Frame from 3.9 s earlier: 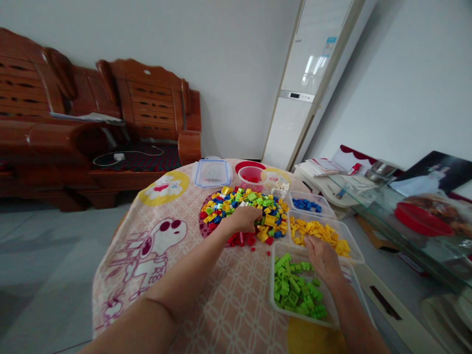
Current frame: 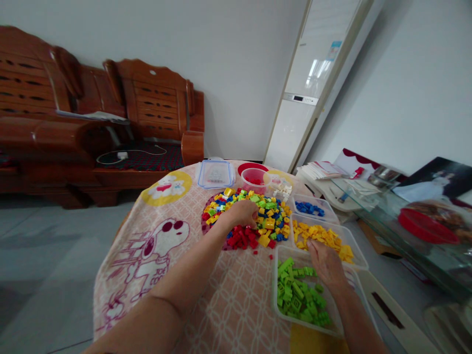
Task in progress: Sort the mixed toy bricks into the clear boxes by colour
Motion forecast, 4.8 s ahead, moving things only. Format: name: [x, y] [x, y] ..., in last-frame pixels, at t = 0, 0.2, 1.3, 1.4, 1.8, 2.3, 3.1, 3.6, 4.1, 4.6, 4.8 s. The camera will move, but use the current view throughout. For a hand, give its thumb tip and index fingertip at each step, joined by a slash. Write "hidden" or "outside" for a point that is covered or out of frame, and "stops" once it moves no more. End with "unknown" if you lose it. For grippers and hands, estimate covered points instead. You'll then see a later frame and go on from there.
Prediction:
left hand: [253, 227]/[254, 220] [251, 229]/[254, 219] [250, 208]/[255, 209] [252, 205]/[254, 206] [254, 188]/[255, 186] [257, 199]/[259, 193] [240, 219]/[241, 221] [239, 234]/[245, 226] [242, 219]/[248, 218] [257, 184]/[256, 177] [257, 192]/[259, 184]

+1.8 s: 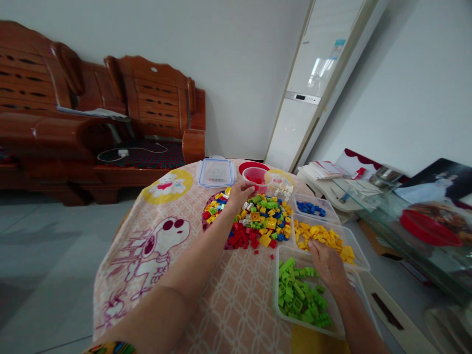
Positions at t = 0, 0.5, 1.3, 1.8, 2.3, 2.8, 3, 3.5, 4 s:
left hand: [256, 188]/[257, 185] [258, 198]/[260, 193] [240, 218]/[242, 221] [240, 233]/[246, 225] [243, 218]/[249, 217] [258, 183]/[258, 177] [258, 191]/[260, 183] [254, 242]/[255, 235] [256, 248]/[257, 237]

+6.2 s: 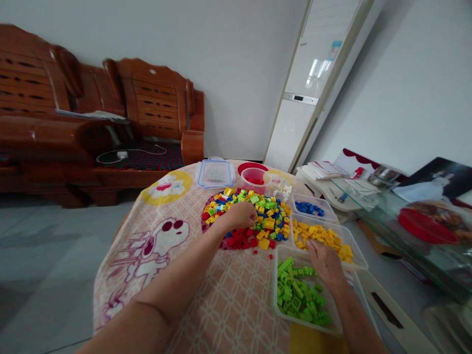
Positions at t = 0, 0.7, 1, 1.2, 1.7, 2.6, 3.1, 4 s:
left hand: [250, 223]/[252, 224] [251, 239]/[252, 224] [248, 234]/[251, 227] [246, 231]/[250, 229] [256, 218]/[258, 217] [256, 214]/[257, 214] [256, 244]/[256, 237] [256, 194]/[253, 182]

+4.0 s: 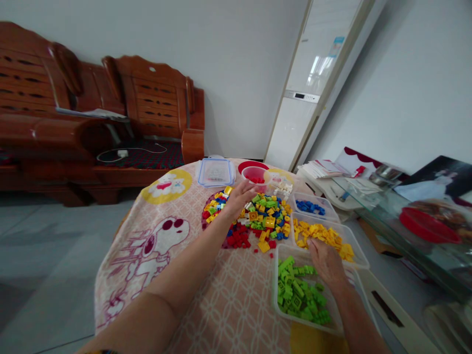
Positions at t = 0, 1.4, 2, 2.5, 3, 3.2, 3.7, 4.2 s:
yellow square brick: [269, 222] [273, 223] [297, 225] hidden hidden hidden hidden hidden
left hand: [256, 192]/[254, 181] [274, 229]/[277, 222] [295, 235]/[304, 218] [269, 223]/[271, 225] [264, 236]/[263, 236] [274, 229]/[273, 233] [280, 226]/[286, 221] [267, 239]/[268, 241]

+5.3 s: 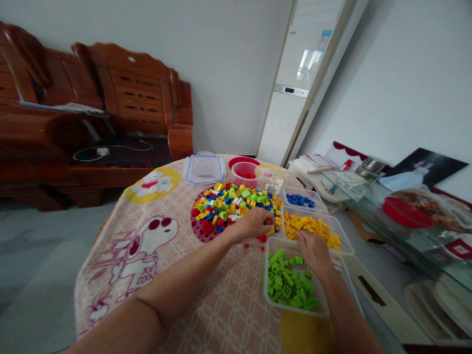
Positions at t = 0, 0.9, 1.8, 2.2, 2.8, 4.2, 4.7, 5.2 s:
left hand: [269, 228]/[274, 228] [244, 209]/[248, 203] [240, 212]/[242, 210] [248, 207]/[249, 205] [265, 211]/[269, 205] [280, 220]/[285, 212] [261, 209]/[267, 204] [258, 216]/[263, 214]

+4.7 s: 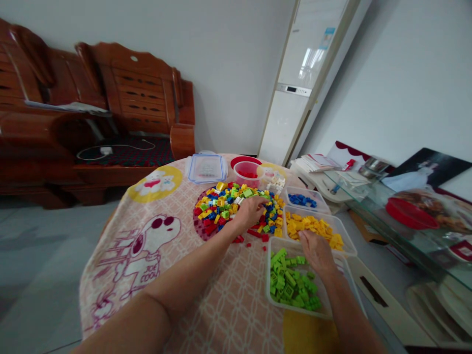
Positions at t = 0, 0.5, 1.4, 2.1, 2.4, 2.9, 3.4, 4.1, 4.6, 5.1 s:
left hand: [263, 209]/[270, 203] [260, 216]/[265, 214] [265, 211]/[264, 209] [272, 224]/[277, 222] [269, 225]/[272, 226] [274, 221]/[277, 220] [275, 223]/[284, 218] [258, 225]/[263, 226] [259, 228]/[261, 226] [255, 217]/[258, 218]

